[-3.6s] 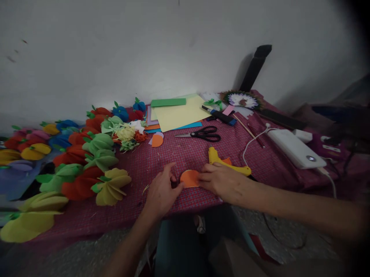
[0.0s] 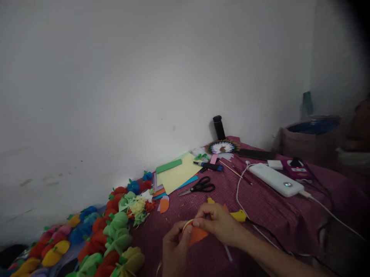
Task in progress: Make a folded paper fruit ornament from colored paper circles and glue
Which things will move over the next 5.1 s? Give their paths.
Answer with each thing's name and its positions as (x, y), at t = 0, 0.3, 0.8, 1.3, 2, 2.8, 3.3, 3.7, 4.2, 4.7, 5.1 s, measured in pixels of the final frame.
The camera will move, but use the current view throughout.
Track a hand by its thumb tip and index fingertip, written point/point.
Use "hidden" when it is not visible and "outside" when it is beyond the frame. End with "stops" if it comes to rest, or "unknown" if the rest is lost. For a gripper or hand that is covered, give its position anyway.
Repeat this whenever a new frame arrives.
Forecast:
stack of folded orange and yellow paper circles: (195, 232) (198, 250) (203, 259) (208, 259) (207, 249) (189, 249) stops
left hand: (191, 226)/(195, 226) (193, 244)/(197, 246) (199, 266)/(201, 258) (205, 273)/(208, 265) (192, 268)/(196, 258) (165, 244)/(169, 249) (162, 224)/(173, 224) (159, 236)/(170, 221) (147, 226)/(146, 231) (186, 251)/(173, 224) (191, 259)/(177, 231)
right hand: (194, 221)/(197, 226) (196, 241)/(199, 245) (207, 257)/(212, 268) (208, 271)/(210, 274) (206, 263)/(207, 269) (176, 233)/(174, 229) (169, 225)/(167, 227) (163, 208)/(167, 213) outside (188, 234)/(189, 234) (193, 242)/(187, 233)

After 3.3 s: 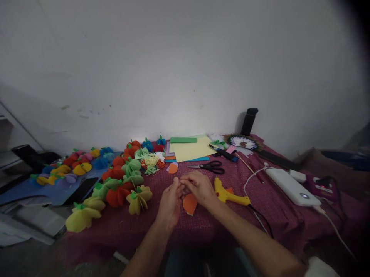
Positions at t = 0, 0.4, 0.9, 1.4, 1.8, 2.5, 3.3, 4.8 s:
stack of folded orange and yellow paper circles: (190, 204) (190, 204) (190, 204) (190, 204) (190, 203) (194, 196) (207, 221) (201, 211)
left hand: (179, 177)/(186, 182) (178, 183)/(187, 178) (168, 173)/(166, 177) (189, 203)/(182, 183) (190, 210)/(183, 189) (193, 201)/(195, 202) (196, 214)/(206, 210) (199, 213)/(199, 218)
right hand: (183, 181)/(180, 181) (182, 167)/(182, 173) (158, 229)/(159, 224) (193, 194)/(192, 195) (196, 201)/(192, 193) (199, 195)/(197, 196) (220, 212)/(211, 214) (204, 218)/(205, 218)

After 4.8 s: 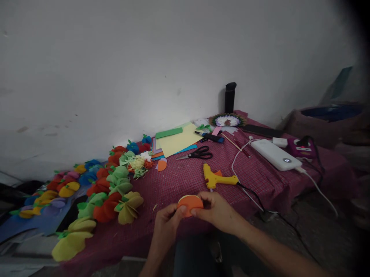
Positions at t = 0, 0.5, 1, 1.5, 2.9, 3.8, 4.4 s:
stack of folded orange and yellow paper circles: (190, 205) (186, 210) (161, 200) (168, 189) (191, 200) (189, 206) (194, 213)
left hand: (187, 208)/(190, 212) (182, 207)/(186, 208) (162, 200)/(164, 195) (170, 191)/(170, 188) (187, 201)/(194, 210) (185, 211)/(195, 220) (185, 208)/(191, 221)
right hand: (193, 212)/(195, 210) (189, 210)/(196, 213) (218, 190)/(211, 177) (223, 186)/(216, 172) (191, 198)/(198, 203) (190, 212)/(194, 212) (196, 216)/(204, 218)

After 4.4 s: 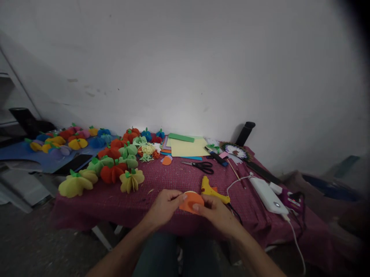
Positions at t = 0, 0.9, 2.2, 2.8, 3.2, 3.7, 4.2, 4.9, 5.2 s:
stack of folded orange and yellow paper circles: (192, 202) (197, 203) (199, 208) (194, 206) (186, 185) (178, 187) (174, 183) (175, 177) (178, 165)
yellow hot glue gun: (210, 192) (210, 192) (210, 192) (210, 192) (210, 192) (210, 192) (209, 188) (211, 183) (207, 188)
left hand: (187, 195)/(186, 209) (193, 202)/(194, 200) (188, 200)/(193, 203) (187, 198)/(187, 204) (181, 188)/(182, 184) (175, 181)/(183, 179) (172, 175)/(177, 175) (174, 173)/(178, 170) (180, 159)/(183, 159)
right hand: (193, 205)/(197, 211) (199, 200)/(203, 208) (194, 196)/(196, 201) (191, 196)/(192, 200) (190, 185)/(187, 182) (181, 196)/(179, 184) (209, 193)/(203, 181) (218, 190)/(213, 180) (215, 193)/(209, 181)

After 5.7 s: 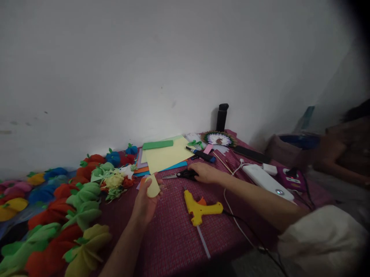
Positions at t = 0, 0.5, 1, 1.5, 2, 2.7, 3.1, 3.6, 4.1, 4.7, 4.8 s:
stack of folded orange and yellow paper circles: (153, 186) (146, 185) (146, 187) (149, 188) (153, 193) (147, 226) (150, 227) (161, 225) (158, 238) (161, 226) (161, 225)
yellow hot glue gun: (198, 209) (198, 209) (197, 207) (195, 182) (194, 187) stops
black-handled scissors: (184, 175) (204, 169) (208, 169) stops
left hand: (152, 180)/(156, 174) (146, 180)/(150, 175) (142, 180)/(150, 176) (143, 180)/(154, 176) (150, 187)/(158, 181) (142, 222)/(152, 203) (146, 228)/(151, 214) (153, 228)/(153, 217) (158, 225)/(159, 225) (161, 233)/(157, 240) (160, 233)/(157, 238)
right hand: (196, 177)/(190, 172) (214, 173)/(206, 168) (215, 215)/(200, 203) (208, 185)/(200, 180) (200, 209)/(192, 194) (156, 239)/(153, 226) (156, 240)/(155, 219) (161, 231)/(159, 227) (160, 237)/(159, 242) (165, 223)/(165, 233) (168, 221)/(165, 233)

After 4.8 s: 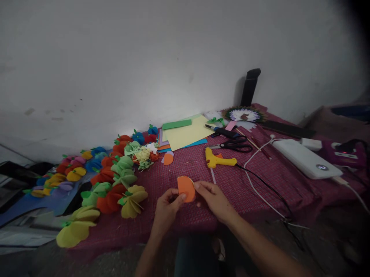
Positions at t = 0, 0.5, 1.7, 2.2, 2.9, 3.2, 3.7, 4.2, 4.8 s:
left hand: (186, 194)/(184, 198) (192, 199)/(182, 182) (180, 193)/(181, 194) (178, 192)/(179, 195) (182, 200)/(183, 194) (184, 202)/(178, 187) (189, 200)/(185, 184) (191, 203)/(187, 187) (189, 202)/(187, 189)
right hand: (193, 185)/(191, 194) (193, 188)/(188, 190) (195, 186)/(189, 184) (196, 185)/(191, 181) (196, 186)/(192, 182) (194, 190)/(190, 183) (192, 197)/(187, 186) stops

